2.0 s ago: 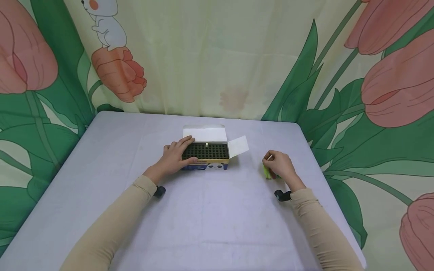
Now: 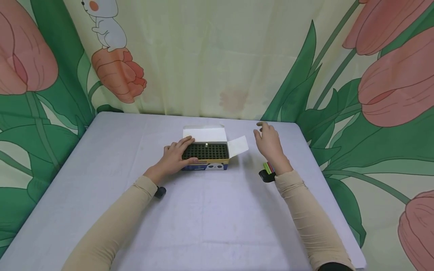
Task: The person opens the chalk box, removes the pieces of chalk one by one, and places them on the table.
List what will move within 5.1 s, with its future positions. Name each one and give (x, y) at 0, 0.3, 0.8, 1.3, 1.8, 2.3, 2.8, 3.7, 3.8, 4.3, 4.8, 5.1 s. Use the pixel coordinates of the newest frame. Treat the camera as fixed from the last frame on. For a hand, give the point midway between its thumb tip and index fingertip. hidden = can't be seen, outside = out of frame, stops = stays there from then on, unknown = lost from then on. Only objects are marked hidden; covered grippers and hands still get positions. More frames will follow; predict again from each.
white chalk stick: (206, 145) (206, 145) (206, 145) (206, 145) (207, 145) (208, 145) (207, 144) (208, 139) (211, 139) (218, 140) (227, 143) (236, 146)
right hand: (259, 127) (240, 116) (209, 125) (205, 143) (208, 146) (208, 144) (208, 138) (213, 130) (214, 129) (220, 128) (229, 131) (238, 134)

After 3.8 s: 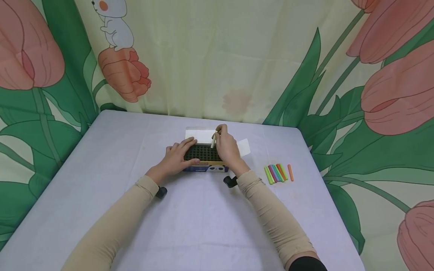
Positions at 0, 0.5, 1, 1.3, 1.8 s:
white chalk stick: (214, 141) (221, 141) (230, 145) (238, 148) (252, 154)
right hand: (218, 131) (223, 129) (232, 133) (241, 136) (254, 145)

